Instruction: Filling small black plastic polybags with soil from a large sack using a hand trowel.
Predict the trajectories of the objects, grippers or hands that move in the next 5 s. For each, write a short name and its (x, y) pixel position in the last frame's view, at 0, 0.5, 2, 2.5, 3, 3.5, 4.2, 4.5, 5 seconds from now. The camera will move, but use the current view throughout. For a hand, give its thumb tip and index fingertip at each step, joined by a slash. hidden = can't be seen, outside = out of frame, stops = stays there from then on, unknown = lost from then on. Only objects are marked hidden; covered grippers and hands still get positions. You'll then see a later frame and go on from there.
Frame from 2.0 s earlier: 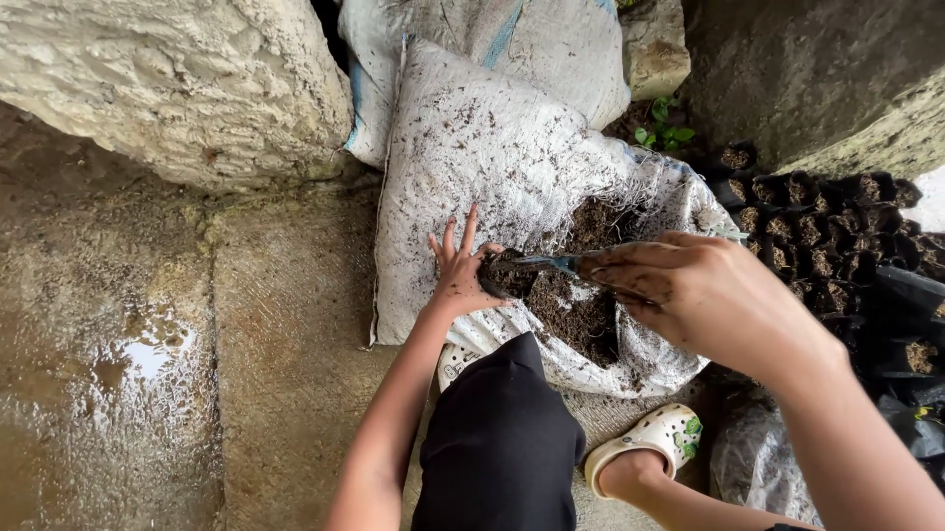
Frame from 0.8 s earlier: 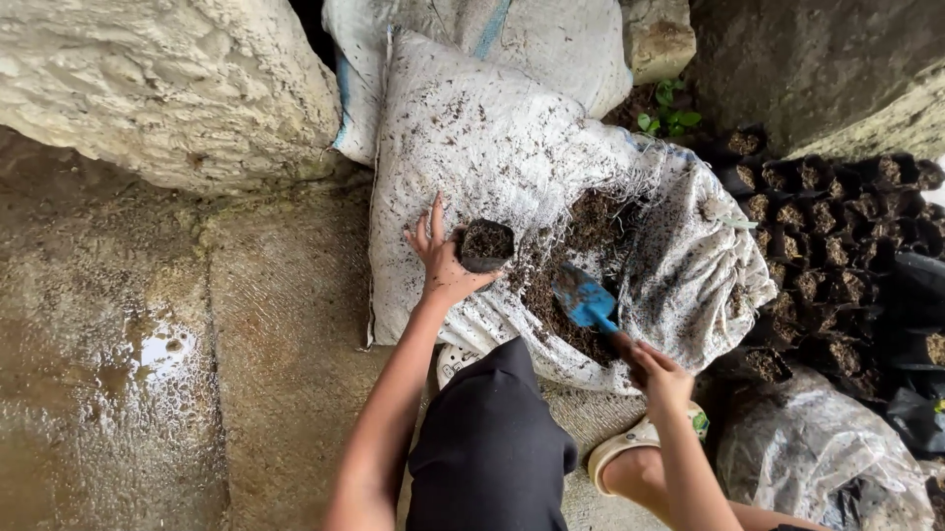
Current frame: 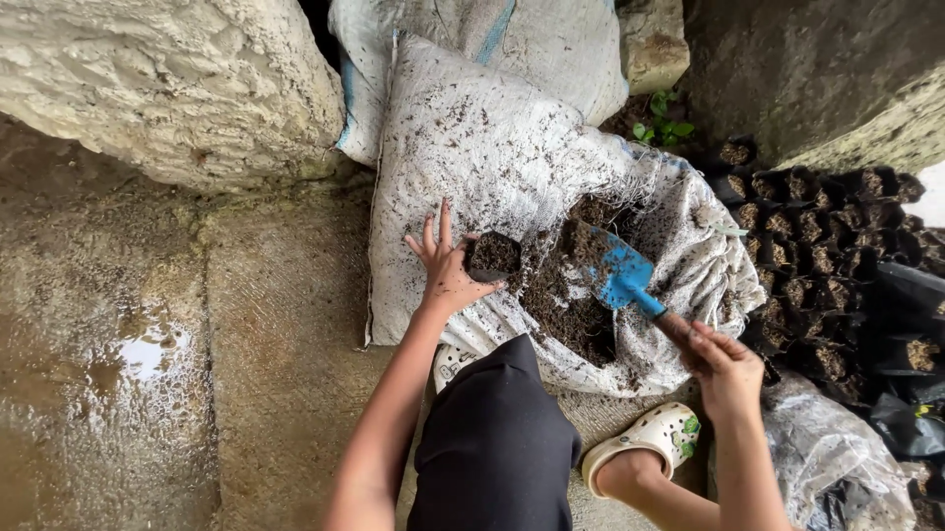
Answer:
blue hand trowel: (638, 292) (592, 264) (554, 260) (599, 261) (595, 334) (608, 345) stops
small black polybag: (492, 257) (489, 261) (486, 263) (487, 263) (526, 259) (867, 319) outside outside outside
left hand: (498, 284)/(479, 245) (507, 289)/(493, 239) (497, 293)/(483, 233) (496, 289)/(483, 249) (532, 288)/(521, 235) (849, 364)/outside outside outside outside/(927, 185)
right hand: (694, 340)/(699, 328) (669, 293)/(672, 264) (635, 325)/(611, 291) (674, 316)/(674, 301) (613, 365)/(620, 357) (832, 443)/(847, 410) outside outside (926, 213)/outside

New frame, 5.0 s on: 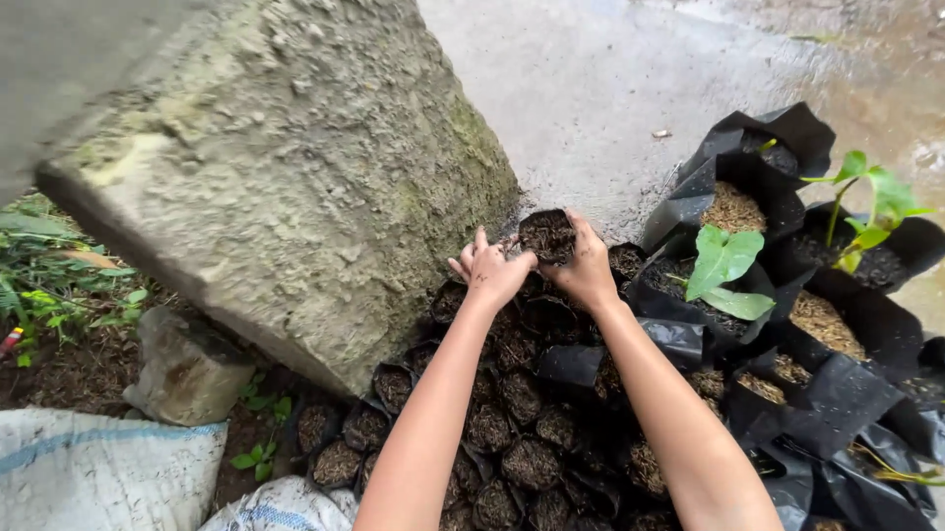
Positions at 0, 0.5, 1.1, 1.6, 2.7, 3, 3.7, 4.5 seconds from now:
small black polybag: (546, 237) (530, 236) (519, 240) (514, 224) (514, 224) (514, 224) hidden hidden
left hand: (536, 259)/(509, 249) (520, 244)/(493, 224) (521, 278)/(505, 246) (517, 315)/(512, 269) outside outside outside outside
right hand: (540, 265)/(563, 210) (539, 258)/(541, 213) (533, 267)/(535, 223) (540, 263)/(545, 219) outside outside outside outside

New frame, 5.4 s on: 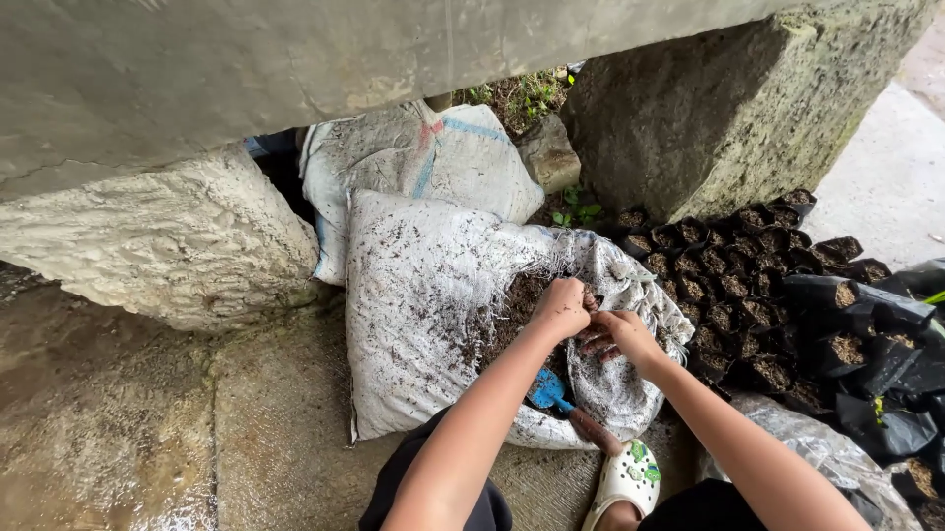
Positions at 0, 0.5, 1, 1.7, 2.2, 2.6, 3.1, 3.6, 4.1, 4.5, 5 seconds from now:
small black polybag: (594, 323) (584, 308) (603, 300) (610, 299) (611, 301) (615, 302) (604, 308) (600, 307) (594, 313) (593, 319) (599, 329)
left hand: (577, 306)/(575, 316) (556, 301)/(560, 298) (571, 352)/(576, 250) (584, 302)/(597, 263) (575, 312)/(604, 281) (579, 305)/(615, 276) (569, 308)/(600, 283) (572, 289)/(590, 271) (571, 289)/(588, 273) (582, 290)/(590, 282) (597, 320)/(604, 294)
right hand: (586, 314)/(580, 324) (595, 311)/(603, 321) (622, 288)/(622, 295) (634, 286)/(654, 273) (622, 304)/(619, 294) (612, 293)/(615, 280) (604, 308)/(595, 302) (594, 318)/(594, 322) (593, 329)/(600, 327) (611, 340)/(612, 341) (597, 362)/(629, 365)

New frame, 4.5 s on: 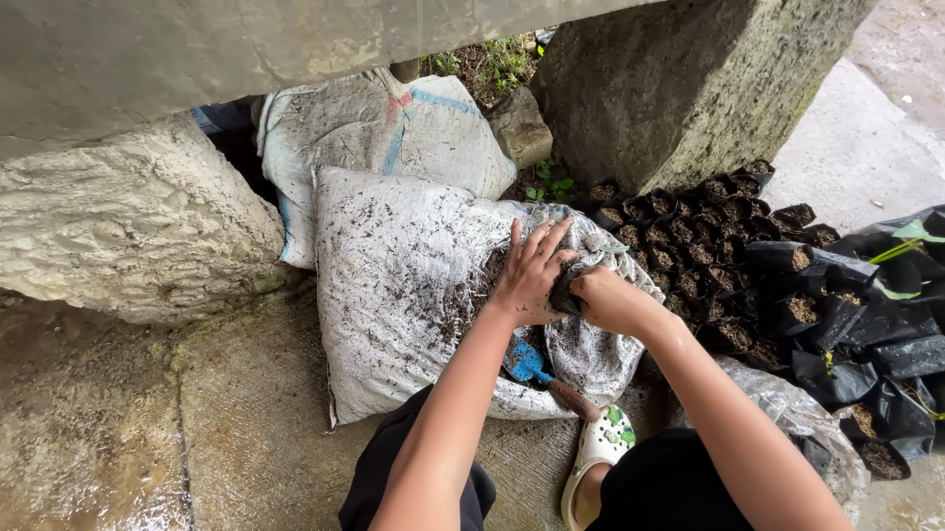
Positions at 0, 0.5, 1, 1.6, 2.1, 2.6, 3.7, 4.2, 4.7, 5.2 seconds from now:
blue hand trowel: (543, 378) (543, 378) (543, 378) (543, 378) (543, 378) (543, 378) (574, 394) (574, 346) (547, 323) (657, 322)
small black polybag: (570, 289) (576, 298) (548, 310) (534, 291) (544, 303) (530, 327) (507, 321) (498, 316) (481, 312) (505, 309)
left hand: (559, 261)/(566, 252) (573, 290)/(580, 263) (551, 329)/(556, 291) (526, 297)/(525, 273) (534, 311)/(541, 272) (539, 334)/(543, 319) (506, 313)/(497, 299) (499, 310)/(485, 295) (491, 308)/(471, 287) (494, 321)/(484, 296)
right hand: (588, 308)/(589, 309) (576, 330)/(607, 332) (582, 328)/(580, 329) (556, 288)/(576, 299) (560, 295)/(583, 295) (526, 299)/(535, 295) (594, 386)/(585, 366) (580, 350)/(596, 342) (548, 338)/(562, 326) (667, 329)/(663, 297)

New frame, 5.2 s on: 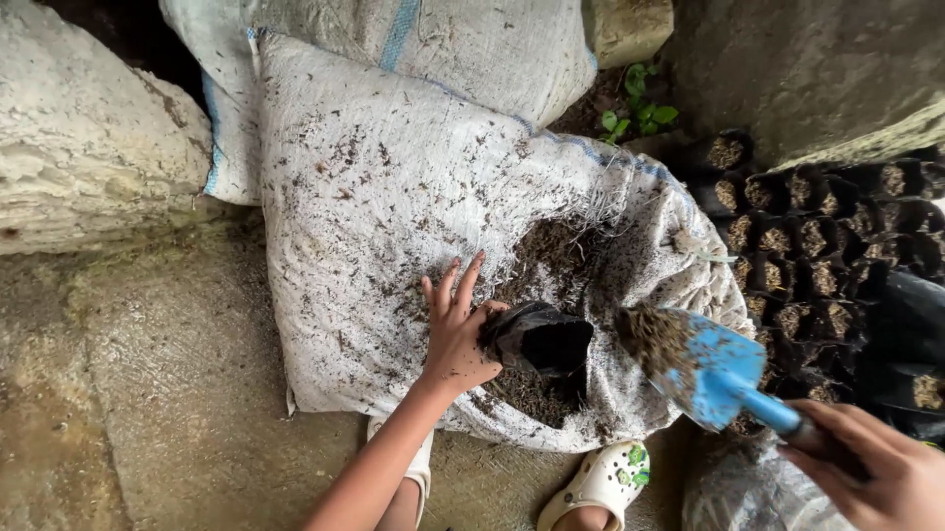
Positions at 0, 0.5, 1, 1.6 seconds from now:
blue hand trowel: (738, 386) (750, 393) (753, 412) (614, 402)
small black polybag: (537, 339) (564, 369) (564, 376) (528, 345)
left hand: (518, 351)/(510, 313) (554, 380)/(550, 345) (552, 374)/(550, 340) (529, 344)/(518, 311)
right hand: (777, 458)/(786, 403) (891, 456)/(846, 411) (878, 471)/(876, 435) (654, 422)/(646, 404)

